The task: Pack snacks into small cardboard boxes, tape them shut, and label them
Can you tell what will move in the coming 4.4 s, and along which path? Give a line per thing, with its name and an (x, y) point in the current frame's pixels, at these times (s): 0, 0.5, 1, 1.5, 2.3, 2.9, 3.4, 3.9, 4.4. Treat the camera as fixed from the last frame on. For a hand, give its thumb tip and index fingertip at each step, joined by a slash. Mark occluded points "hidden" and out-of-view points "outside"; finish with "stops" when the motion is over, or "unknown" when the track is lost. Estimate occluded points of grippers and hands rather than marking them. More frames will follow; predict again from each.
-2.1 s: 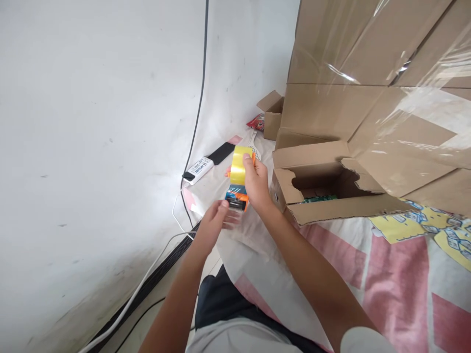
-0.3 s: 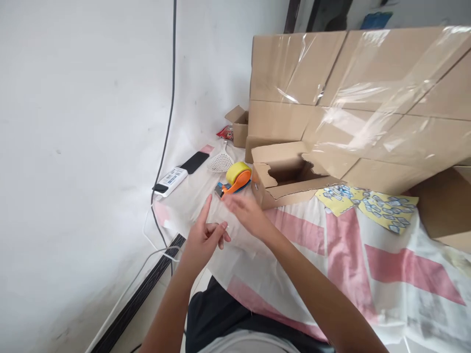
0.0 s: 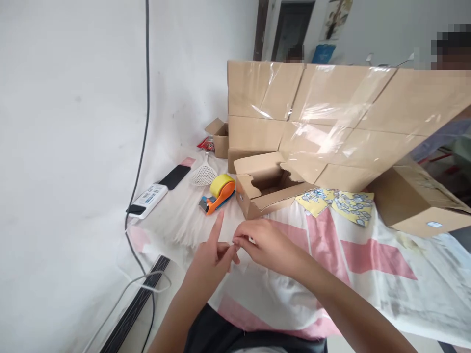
small cardboard box: (269, 185) (272, 182) (279, 188) (275, 194) (275, 198) (270, 177) (270, 177) (270, 177) (285, 189)
strip of clear tape: hidden (319, 185) (306, 176) (325, 166) (286, 184) (276, 184) (282, 192) (293, 190) (280, 183)
left hand: (234, 244)/(219, 214) (267, 217)/(265, 195) (250, 196)/(249, 196) (255, 178)/(259, 156) (265, 191)/(263, 184) (277, 187)/(279, 185) (284, 211)/(286, 189) (300, 237)/(287, 210) (268, 195)/(259, 170)
right hand: (238, 237)/(241, 251) (333, 188)/(330, 198) (317, 168)/(305, 170) (337, 161)/(323, 168) (295, 192)/(305, 182) (274, 188)/(276, 179) (293, 184)/(293, 186) (295, 176)/(303, 189) (301, 165)/(303, 176)

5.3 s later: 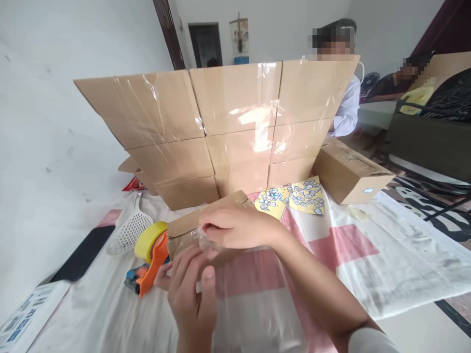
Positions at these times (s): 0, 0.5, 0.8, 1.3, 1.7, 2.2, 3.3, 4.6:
strip of clear tape: (202, 244) (207, 239) (210, 241) (217, 239) (219, 227) (214, 223) (207, 220) (217, 220)
left hand: (205, 263)/(215, 257) (215, 254)/(207, 256) (219, 253)/(211, 265) (217, 254)/(201, 248) (217, 241)/(195, 229) (217, 241)/(184, 233) (228, 256)/(232, 243) (222, 282)/(233, 276)
right hand: (211, 231)/(219, 236) (218, 217)/(215, 226) (221, 218)/(217, 228) (224, 214)/(218, 225) (223, 204)/(209, 201) (215, 202)/(194, 202) (209, 214)/(203, 183) (311, 197)/(301, 194)

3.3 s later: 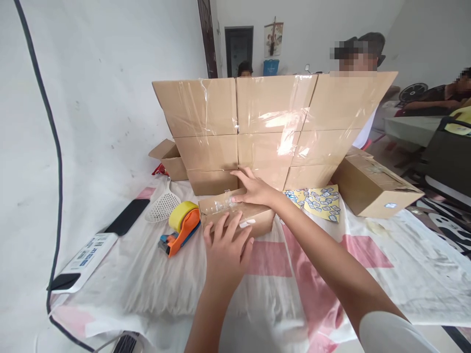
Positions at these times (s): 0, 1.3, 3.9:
small cardboard box: (235, 215) (234, 215) (298, 255)
strip of clear tape: (230, 206) (238, 207) (295, 243)
left hand: (247, 236)/(251, 227) (237, 259)/(246, 257) (271, 230)/(281, 225)
right hand: (233, 201)/(230, 174) (327, 202)/(318, 199) (331, 350)/(371, 265)

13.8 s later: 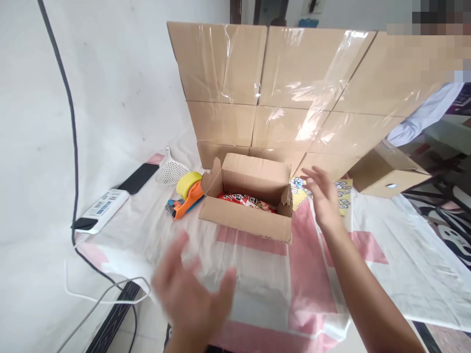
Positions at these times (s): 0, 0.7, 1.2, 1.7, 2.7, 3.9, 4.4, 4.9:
orange tape dispenser with yellow tape roll: (186, 194) (186, 194) (193, 189) (147, 203) (168, 262) (180, 240) (182, 239) (167, 205)
small cardboard box: (247, 199) (254, 212) (255, 207) (259, 212) stops
left hand: (229, 240)/(201, 208) (224, 224)/(222, 193) (201, 184)/(188, 170) (153, 214)/(122, 197) (157, 287)/(167, 290) (171, 308)/(178, 302) (191, 266)/(190, 263) (156, 304)/(161, 304)
right hand: (307, 177)/(309, 166) (288, 196)/(280, 200) (286, 205)/(286, 181) (248, 310)/(238, 283) (187, 219)/(160, 242) (166, 208)/(175, 218) (166, 208)/(170, 219) (169, 176)/(169, 193)

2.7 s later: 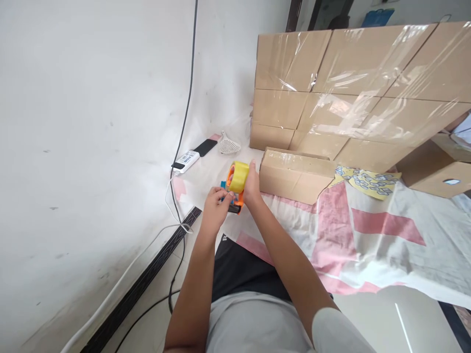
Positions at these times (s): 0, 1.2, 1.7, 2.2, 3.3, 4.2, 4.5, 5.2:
orange tape dispenser with yellow tape roll: (235, 185) (236, 184) (235, 187) (228, 163) (232, 158) stops
strip of clear tape: hidden hidden hidden hidden (295, 168) (312, 151) (315, 140) (299, 159)
left hand: (232, 192)/(234, 199) (230, 217)/(232, 219) (233, 215)/(231, 214) (208, 231)/(209, 233) (281, 190)/(265, 172) (279, 172)/(269, 167) (272, 164)/(266, 156) (296, 175)/(303, 169)
right hand: (255, 157)/(234, 171) (235, 156)/(237, 167) (232, 159)/(232, 169) (236, 140)/(232, 153) (313, 147)/(315, 141) (329, 133)/(329, 145) (323, 130)/(324, 145) (302, 149)/(319, 125)

